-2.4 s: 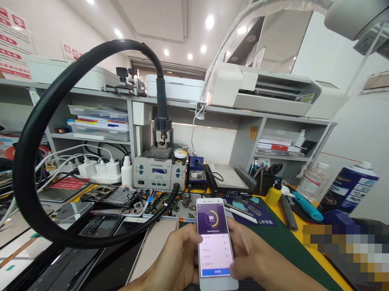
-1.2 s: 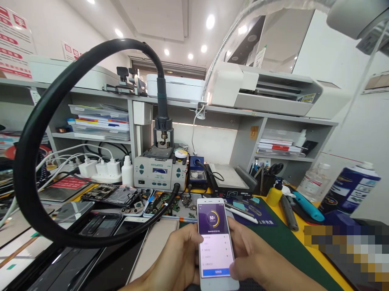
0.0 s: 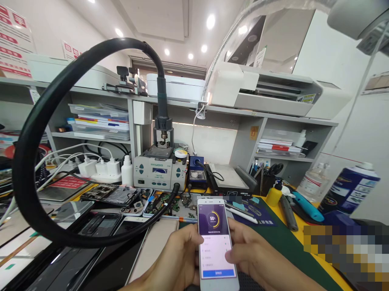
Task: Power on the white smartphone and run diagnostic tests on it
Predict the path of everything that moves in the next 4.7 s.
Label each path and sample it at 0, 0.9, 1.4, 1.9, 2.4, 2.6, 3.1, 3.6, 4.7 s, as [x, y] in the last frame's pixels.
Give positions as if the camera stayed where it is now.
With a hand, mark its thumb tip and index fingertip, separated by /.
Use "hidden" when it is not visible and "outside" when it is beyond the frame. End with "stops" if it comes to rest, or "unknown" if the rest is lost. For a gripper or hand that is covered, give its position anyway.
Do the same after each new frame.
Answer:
right hand: [230, 263]/[206, 222] [229, 259]/[206, 221] [230, 257]/[207, 221] [226, 251]/[206, 220] [223, 242]/[207, 221] [222, 243]/[206, 221] [224, 245]/[206, 220] [225, 249]/[206, 222] [222, 229]/[206, 219]

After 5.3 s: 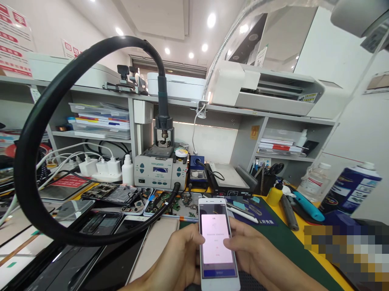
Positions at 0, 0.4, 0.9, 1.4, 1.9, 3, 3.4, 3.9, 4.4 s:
left hand: [205, 234]/[226, 229] [206, 233]/[226, 229] [205, 235]/[224, 230] [206, 234]/[225, 229] [205, 234]/[223, 228] [205, 233]/[224, 228] [205, 234]/[225, 229] [199, 211]/[222, 219] [199, 209]/[223, 222]
right hand: [224, 242]/[207, 220] [223, 245]/[207, 221] [223, 243]/[208, 221] [224, 242]/[207, 220] [223, 236]/[207, 219] [224, 234]/[208, 221] [225, 243]/[208, 221] [227, 213]/[210, 222] [228, 213]/[210, 222]

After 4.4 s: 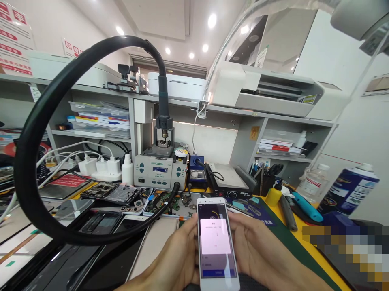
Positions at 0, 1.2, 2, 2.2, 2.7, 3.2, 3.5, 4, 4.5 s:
white smartphone: [216, 243] [215, 243] [215, 243] [215, 243] [216, 243] [216, 244] [216, 244] [215, 243] [217, 234]
left hand: [199, 209]/[222, 222] [200, 210]/[223, 225] [197, 208]/[224, 225] [197, 209]/[223, 223] [199, 210]/[221, 221] [197, 209]/[221, 223] [197, 211]/[222, 226] [202, 213]/[220, 221] [199, 228]/[221, 225]
right hand: [227, 213]/[210, 221] [227, 212]/[208, 221] [228, 212]/[209, 218] [227, 212]/[209, 218] [227, 214]/[210, 219] [221, 240]/[206, 221] [218, 246]/[205, 223] [224, 230]/[208, 217] [234, 240]/[212, 218]

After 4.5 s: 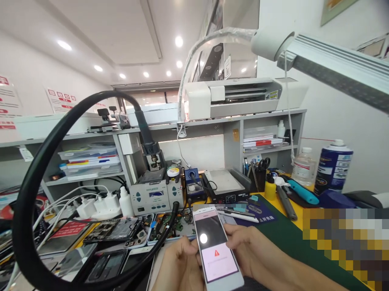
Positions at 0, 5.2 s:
right hand: [229, 250]/[208, 231] [232, 269]/[214, 243]

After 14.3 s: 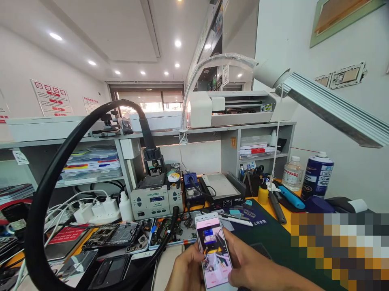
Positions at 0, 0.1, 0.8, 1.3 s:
right hand: [237, 290]/[206, 236] [237, 289]/[206, 237] [235, 288]/[209, 243] [236, 287]/[209, 245]

